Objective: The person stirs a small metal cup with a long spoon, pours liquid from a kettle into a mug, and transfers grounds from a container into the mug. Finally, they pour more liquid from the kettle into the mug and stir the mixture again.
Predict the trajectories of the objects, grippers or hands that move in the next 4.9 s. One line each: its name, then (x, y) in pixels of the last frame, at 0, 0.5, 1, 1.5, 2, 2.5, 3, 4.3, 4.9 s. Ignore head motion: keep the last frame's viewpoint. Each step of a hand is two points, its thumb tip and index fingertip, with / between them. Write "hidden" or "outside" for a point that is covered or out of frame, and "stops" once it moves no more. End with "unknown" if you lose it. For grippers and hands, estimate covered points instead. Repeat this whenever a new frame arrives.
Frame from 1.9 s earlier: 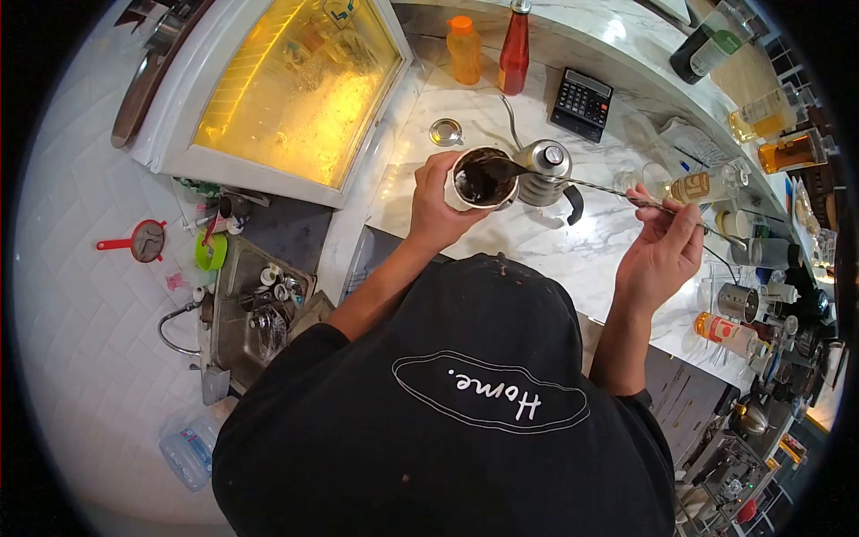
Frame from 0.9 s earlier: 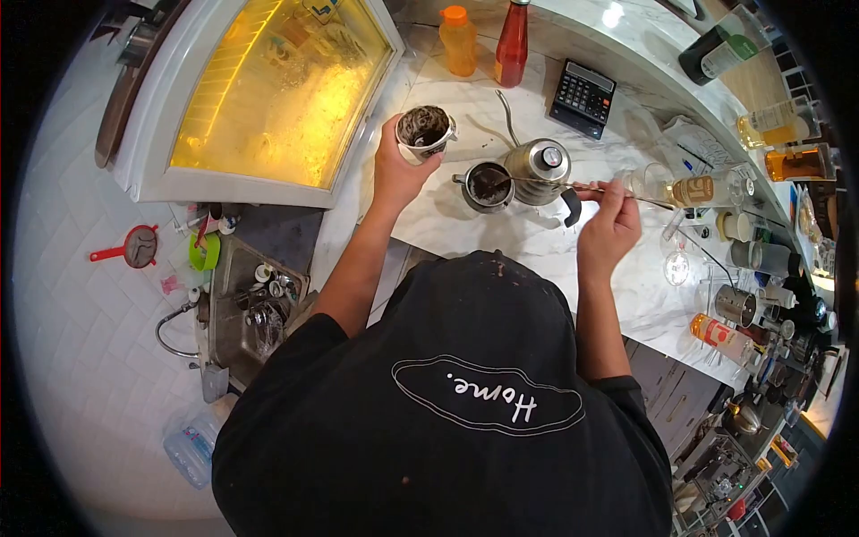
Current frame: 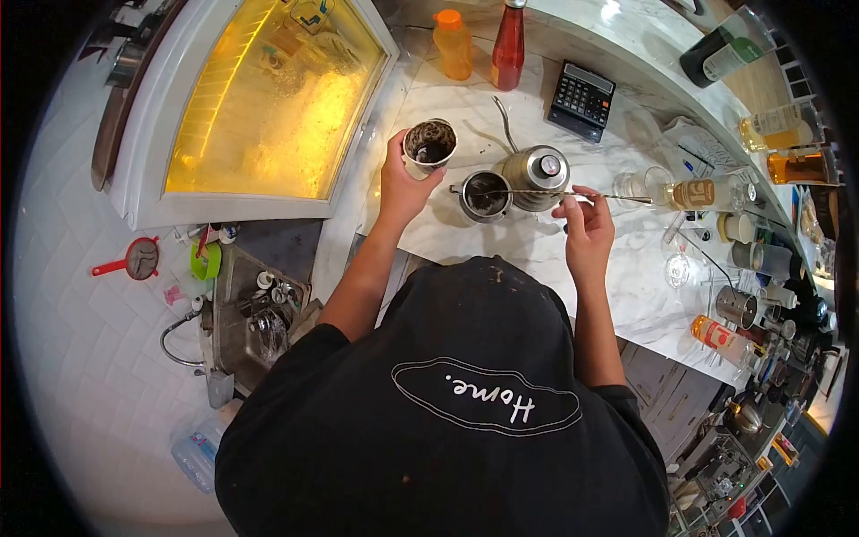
white paper cup of coffee grounds: (428, 145) (443, 91) (458, 91) stops
long twisted metal bar spoon: (564, 193) (565, 194) (565, 194) (565, 194) (565, 194) (565, 194) (554, 172) (431, 131) (432, 133)
steel gooseneck kettle: (537, 177) (537, 177) (537, 172) (547, 189) (566, 250) (563, 306) (570, 303) (572, 278) (578, 278)
left hand: (445, 168)/(411, 131) (457, 111)/(428, 74) (470, 114)/(441, 75) (446, 169)/(394, 128) (443, 207)/(409, 163) (510, 186)/(513, 159) (537, 187)/(536, 179) (455, 150)/(453, 142) (455, 151)/(455, 138)
right hand: (567, 199)/(572, 189) (584, 228)/(600, 211) (566, 213)/(572, 205) (568, 220)/(565, 233) (581, 282)/(578, 302) (580, 338)/(572, 351) (586, 341)/(577, 358) (596, 297)/(600, 318) (606, 296)/(610, 316)

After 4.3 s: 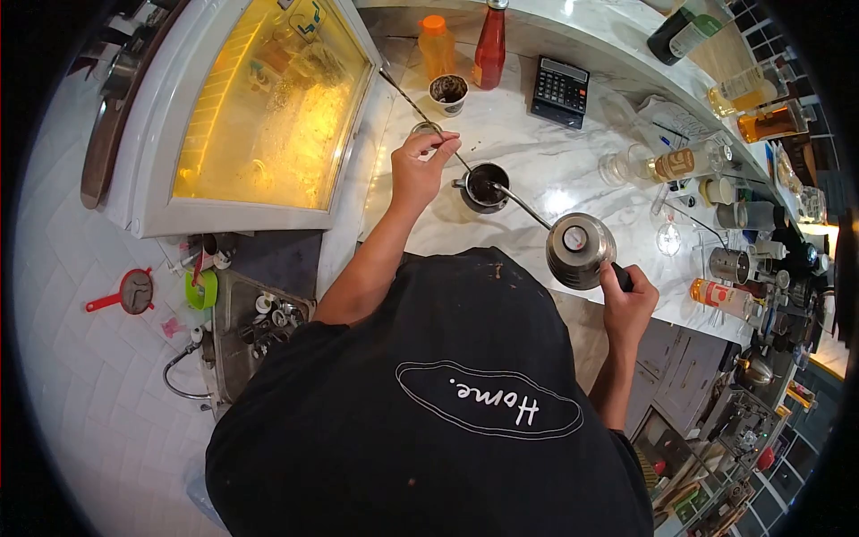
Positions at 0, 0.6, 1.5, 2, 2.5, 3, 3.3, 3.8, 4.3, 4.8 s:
long twisted metal bar spoon: (434, 128) (436, 128) (415, 139) (411, 144) (403, 150) (406, 150) (409, 156) (408, 160) (416, 159) (417, 164)
steel gooseneck kettle: (581, 250) (587, 249) (588, 245) (591, 242) (594, 240) (599, 238) (596, 238) (590, 236) (588, 239) (596, 247)
left hand: (456, 144)/(453, 137) (457, 144)/(456, 133) (441, 151)/(438, 142) (438, 155)/(434, 146) (425, 151)/(423, 143) (427, 153)/(424, 142) (429, 160)/(426, 146) (430, 163)/(429, 152) (438, 165)/(438, 158) (438, 167)/(434, 154)
right hand: (606, 264)/(612, 283) (616, 262)/(621, 281) (615, 254)/(620, 272) (617, 248)/(622, 265) (620, 247)/(627, 264) (624, 244)/(629, 262) (622, 245)/(625, 261) (619, 241)/(624, 256) (618, 241)/(623, 254) (627, 244)/(631, 260)

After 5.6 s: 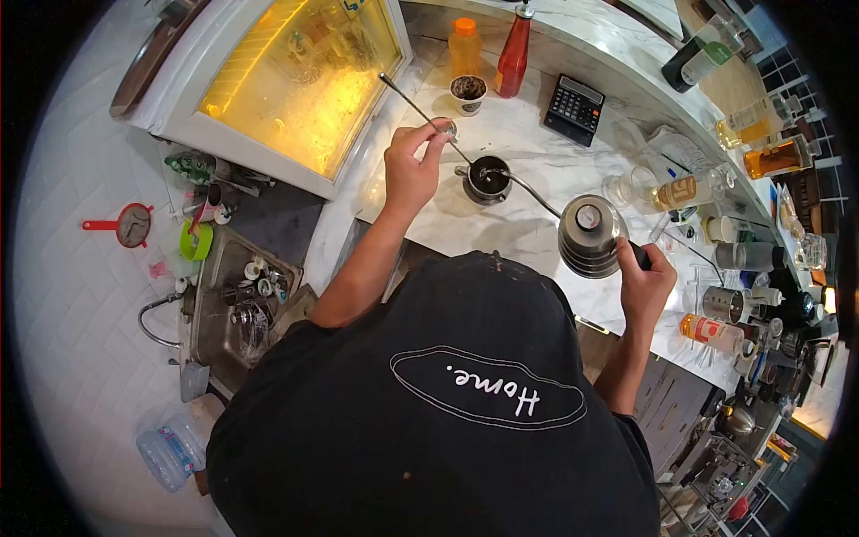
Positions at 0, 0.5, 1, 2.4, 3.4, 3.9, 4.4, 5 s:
long twisted metal bar spoon: (434, 125) (436, 123) (446, 112) (462, 113) stops
left hand: (445, 137)/(447, 123) (449, 137)/(451, 124) (457, 125)/(459, 112) (473, 130)/(473, 116) (452, 135)/(456, 130) (436, 163)/(439, 160) (450, 170)/(454, 168) (453, 171)/(457, 167)

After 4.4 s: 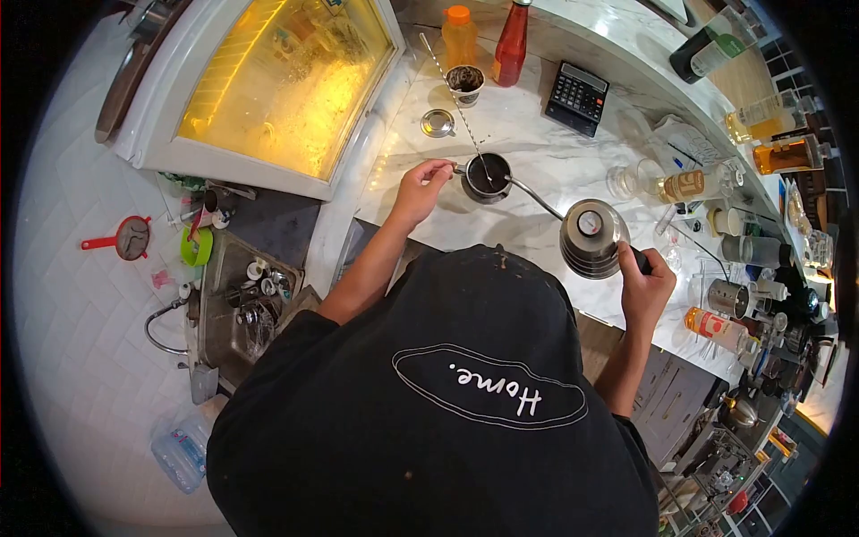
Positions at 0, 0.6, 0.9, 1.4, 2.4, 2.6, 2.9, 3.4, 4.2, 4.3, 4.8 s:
long twisted metal bar spoon: (458, 106) (458, 106) (458, 106) (458, 106) (458, 106) (458, 106) (458, 106) (458, 106) (458, 106) (458, 106) (477, 99)
steel gooseneck kettle: (595, 238) (588, 240) (593, 233) (584, 239) (583, 238) (577, 231) (570, 200) (558, 185) (538, 149) stops
left hand: (448, 168)/(452, 164) (451, 169)/(455, 164) (452, 170)/(455, 165) (443, 167)/(446, 161) (449, 192)/(445, 182) (445, 201)/(439, 182) (435, 204)/(426, 181) (430, 202)/(420, 180) stops
right hand: (624, 244)/(628, 263) (617, 245)/(623, 263) (625, 239)/(627, 256) (616, 242)/(621, 262) (623, 248)/(624, 267) (623, 241)/(619, 259) (606, 211)/(601, 231) (587, 202)/(582, 221) (477, 128)/(498, 107) (461, 120)/(480, 99) (464, 107)/(471, 110)

